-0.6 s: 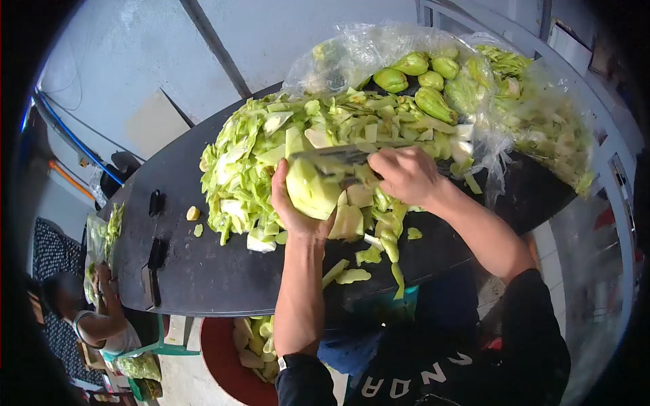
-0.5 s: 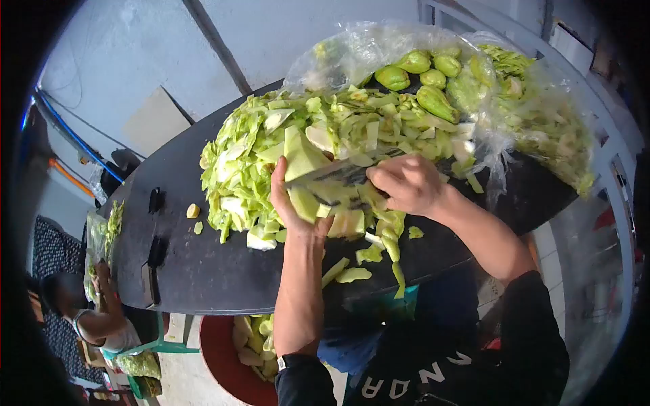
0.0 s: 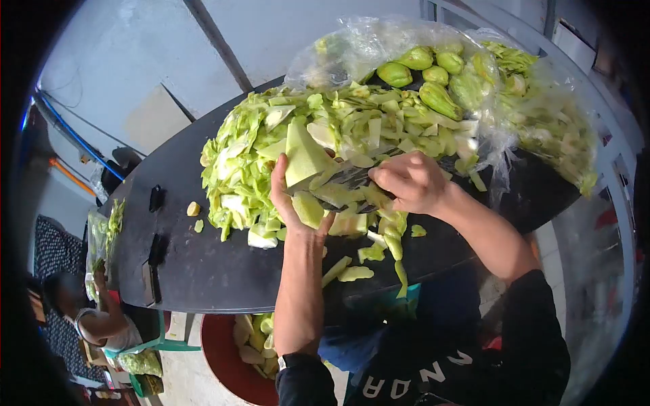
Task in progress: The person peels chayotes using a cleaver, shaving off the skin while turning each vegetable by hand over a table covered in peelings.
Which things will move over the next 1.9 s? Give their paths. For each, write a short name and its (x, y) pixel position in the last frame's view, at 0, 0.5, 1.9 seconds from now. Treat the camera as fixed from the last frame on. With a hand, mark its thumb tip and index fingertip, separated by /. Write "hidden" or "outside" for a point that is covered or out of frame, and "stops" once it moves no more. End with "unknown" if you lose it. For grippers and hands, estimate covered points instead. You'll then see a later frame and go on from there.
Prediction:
metal cleaver: (345, 183) (351, 163) (346, 174)
left hand: (276, 159)/(312, 143) (281, 158)/(313, 139) (267, 167)/(294, 145)
right hand: (381, 179)/(382, 179) (382, 163)/(382, 159) (375, 171)/(376, 172)

